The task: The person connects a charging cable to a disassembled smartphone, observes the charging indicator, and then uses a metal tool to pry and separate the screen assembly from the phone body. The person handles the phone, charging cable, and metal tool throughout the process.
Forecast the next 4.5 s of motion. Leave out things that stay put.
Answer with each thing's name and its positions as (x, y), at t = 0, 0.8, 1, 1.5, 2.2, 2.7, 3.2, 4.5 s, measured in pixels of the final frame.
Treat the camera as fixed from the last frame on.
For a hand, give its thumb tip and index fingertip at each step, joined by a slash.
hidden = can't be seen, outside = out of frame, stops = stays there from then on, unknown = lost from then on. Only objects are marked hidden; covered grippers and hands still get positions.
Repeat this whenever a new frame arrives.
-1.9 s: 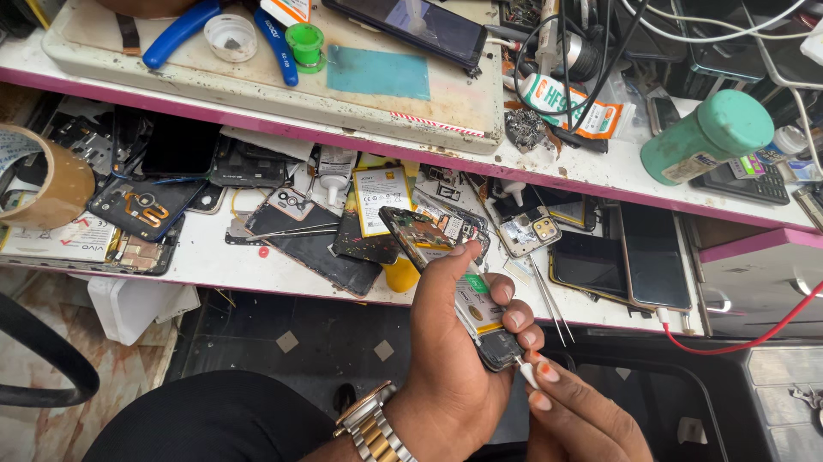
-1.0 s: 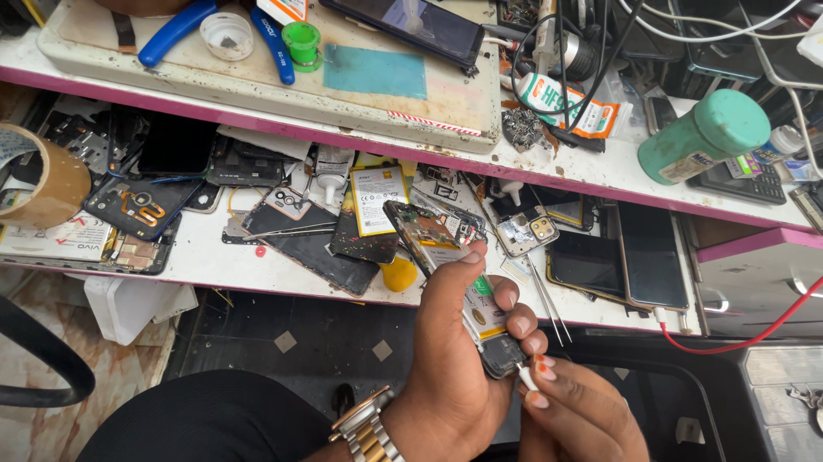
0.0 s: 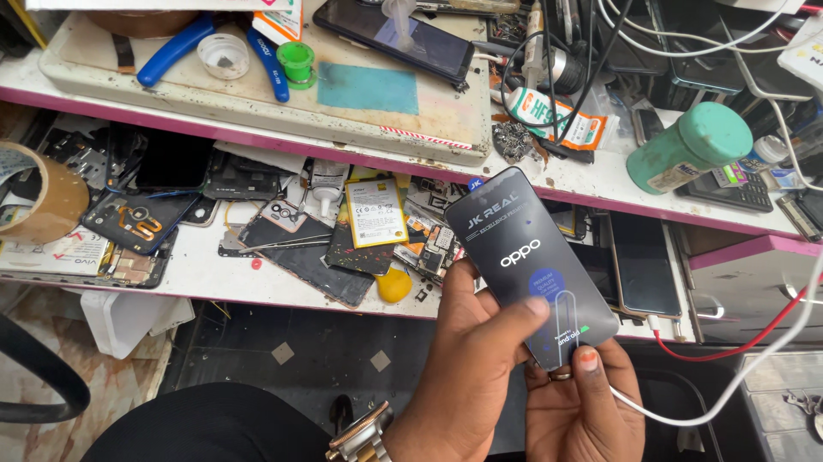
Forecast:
disassembled Oppo smartphone: (531, 268) (508, 270) (499, 267) (494, 267) (490, 267) (484, 270) (487, 271) (473, 266)
white charging cable: (669, 421) (676, 418) (677, 410) (675, 417) (676, 422) (679, 423) (681, 430) (693, 441)
left hand: (540, 301)/(514, 239) (527, 315)/(520, 265) (520, 307)/(514, 266) (513, 303)/(502, 262) (518, 314)/(504, 259) (505, 301)/(490, 261) (504, 304)/(493, 268) (496, 296)/(481, 258)
right hand: (590, 350)/(586, 323) (579, 362)/(574, 333) (579, 363)/(576, 330) (567, 363)/(571, 345) (557, 362)/(564, 344) (562, 359)/(581, 357) (567, 362)/(589, 360) (590, 381)/(605, 374)

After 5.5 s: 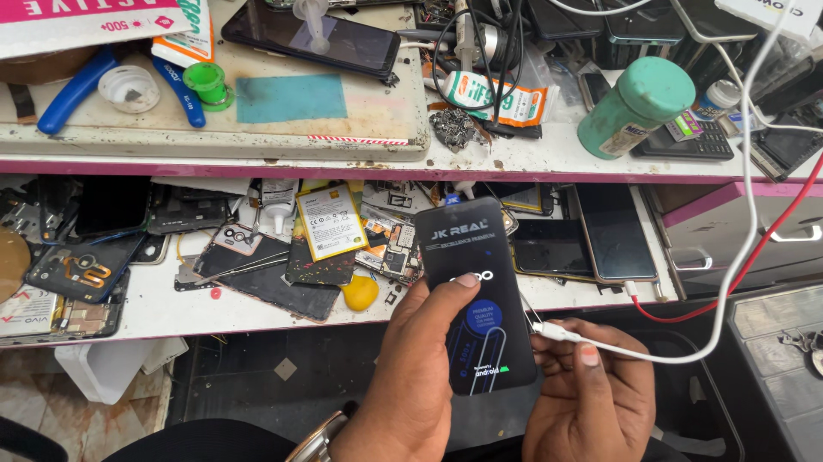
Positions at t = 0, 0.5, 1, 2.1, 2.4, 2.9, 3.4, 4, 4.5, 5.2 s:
disassembled Oppo smartphone: (476, 295) (494, 315) (507, 327) (475, 335) (490, 346) (500, 354) (508, 356) (504, 355) (494, 354) (488, 350)
white charging cable: (688, 359) (703, 359) (671, 383) (651, 454) (653, 420) (606, 250) (625, 263) (626, 264) (615, 256) (648, 288)
left hand: (469, 281)/(483, 269) (484, 291)/(505, 280) (501, 297)/(506, 293) (442, 270)/(502, 274) (459, 281)/(524, 292) (486, 289)/(559, 304) (506, 300)/(574, 315) (496, 299)/(562, 320) (495, 292)/(556, 318) (475, 280)/(538, 297)
right hand: (590, 349)/(589, 326) (596, 344)/(601, 320) (557, 339)/(582, 320) (579, 354)/(591, 351) (608, 354)/(590, 336) (554, 345)/(538, 326) (555, 344)/(543, 329) (552, 344)/(539, 328) (537, 338)/(525, 313) (571, 348)/(562, 323)

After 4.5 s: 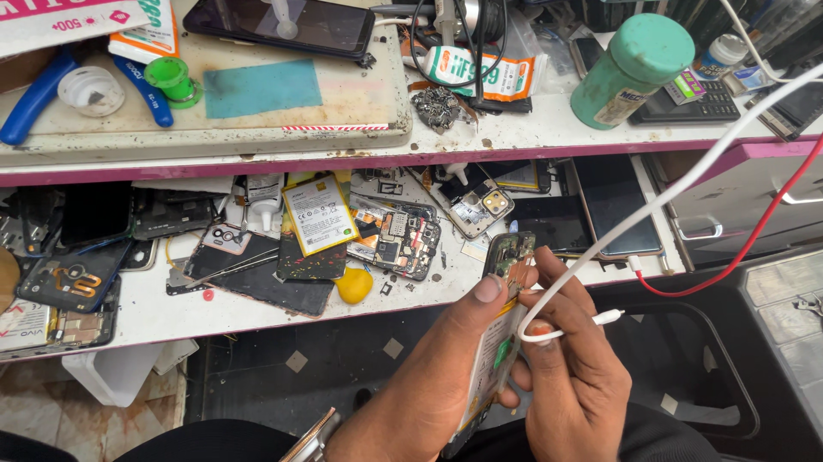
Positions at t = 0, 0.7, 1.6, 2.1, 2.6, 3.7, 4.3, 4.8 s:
disassembled Oppo smartphone: (494, 341) (486, 338) (462, 325) (463, 325) (487, 326) (520, 303) (516, 301) (525, 300)
white charging cable: (615, 232) (652, 264) (667, 274) (665, 270) (658, 297) (620, 300) (617, 286) (619, 288)
left hand: (488, 279)/(556, 300) (469, 267)/(537, 280) (411, 255)/(499, 252) (413, 256)/(499, 253) (446, 265)/(509, 263) (482, 258)/(534, 264) (478, 252)/(534, 260) (486, 251)/(541, 264)
right hand: (538, 322)/(525, 297) (574, 330)/(563, 305) (582, 332)/(567, 308) (574, 327)/(554, 307) (589, 325)/(571, 307) (594, 319)/(596, 292) (602, 287)/(598, 267) (593, 297)/(588, 279)

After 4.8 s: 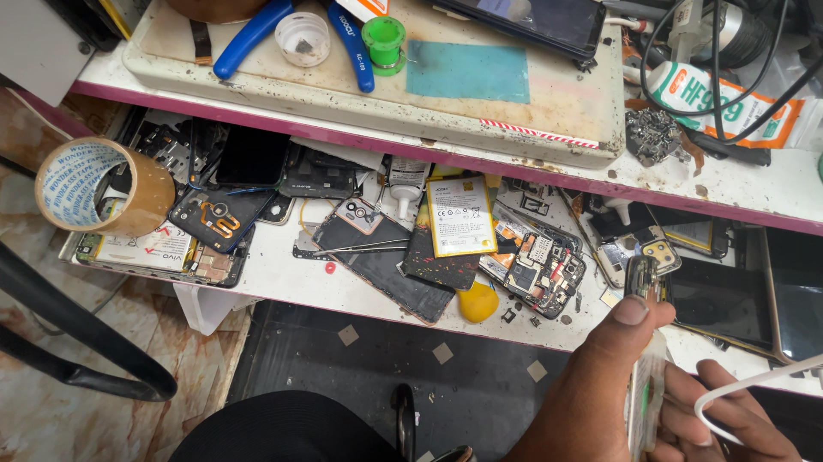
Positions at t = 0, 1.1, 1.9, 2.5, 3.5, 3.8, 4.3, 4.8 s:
disassembled Oppo smartphone: (647, 370) (630, 368) (597, 380) (591, 377) (602, 380) (613, 377) (634, 373) (633, 374)
white charging cable: (743, 382) (738, 339) outside outside (758, 371) (763, 408) (743, 388) (742, 364)
left hand: (623, 303)/(670, 332) (606, 299)/(667, 312) (562, 287)/(648, 302) (557, 285)/(645, 305) (569, 298)/(646, 311) (588, 305)/(656, 321) (608, 302)/(675, 326) (610, 307)/(669, 328)
right hand: (708, 383)/(698, 357) (701, 421)/(772, 377) outside/(744, 398) (748, 441)/(717, 401) (678, 407)/(704, 409) (701, 410)/(708, 412) (694, 405)/(724, 395) (706, 409)/(744, 420)

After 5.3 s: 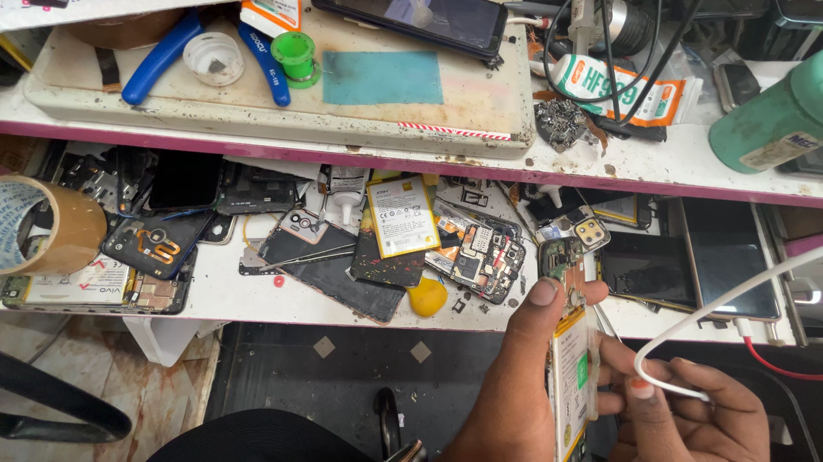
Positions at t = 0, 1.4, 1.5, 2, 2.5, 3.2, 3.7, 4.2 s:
disassembled Oppo smartphone: (572, 350) (571, 357) (571, 357) (572, 357) (571, 357) (597, 348) stops
white charging cable: (694, 317) (733, 422) (732, 422) (722, 411) (713, 406) (722, 389) (720, 386) (715, 385)
left hand: (536, 284)/(606, 298) (522, 283)/(618, 297) (521, 284)/(619, 297) (521, 280)/(621, 298) (523, 280)/(620, 296) (557, 277)/(632, 290) (568, 279)/(635, 293) (568, 279)/(634, 295)
right hand: (648, 375)/(683, 371) (808, 455)/(747, 372) (805, 442)/(726, 351) (772, 430)/(701, 373) (737, 406)/(689, 370) (690, 361)/(686, 338) (692, 360)/(690, 335) (671, 364)/(683, 331)

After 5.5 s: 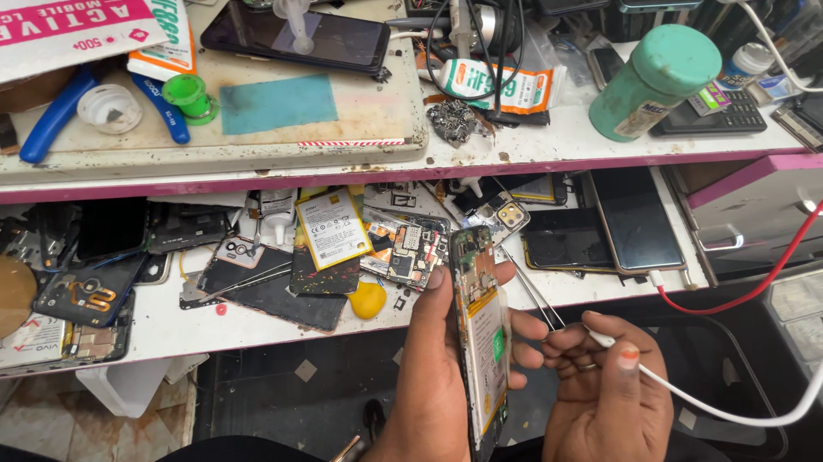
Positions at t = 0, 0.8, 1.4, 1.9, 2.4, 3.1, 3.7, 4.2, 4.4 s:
white charging cable: (707, 408) (678, 403) (686, 409) (688, 411) (691, 406) (692, 408) (689, 409) (685, 404) (682, 405)
left hand: (430, 274)/(512, 271) (385, 269)/(520, 245) (366, 267)/(532, 234) (372, 267)/(539, 242) (374, 269)/(542, 244) (383, 269)/(546, 250) (390, 271)/(544, 264) (391, 270)/(543, 258) (390, 272)/(540, 253)
right hand: (633, 348)/(598, 324) (608, 366)/(602, 325) (618, 385)/(609, 345) (611, 380)/(603, 352) (611, 376)/(603, 344) (609, 372)/(595, 345) (612, 380)/(595, 345) (589, 378)/(574, 331) (563, 373)/(568, 322)

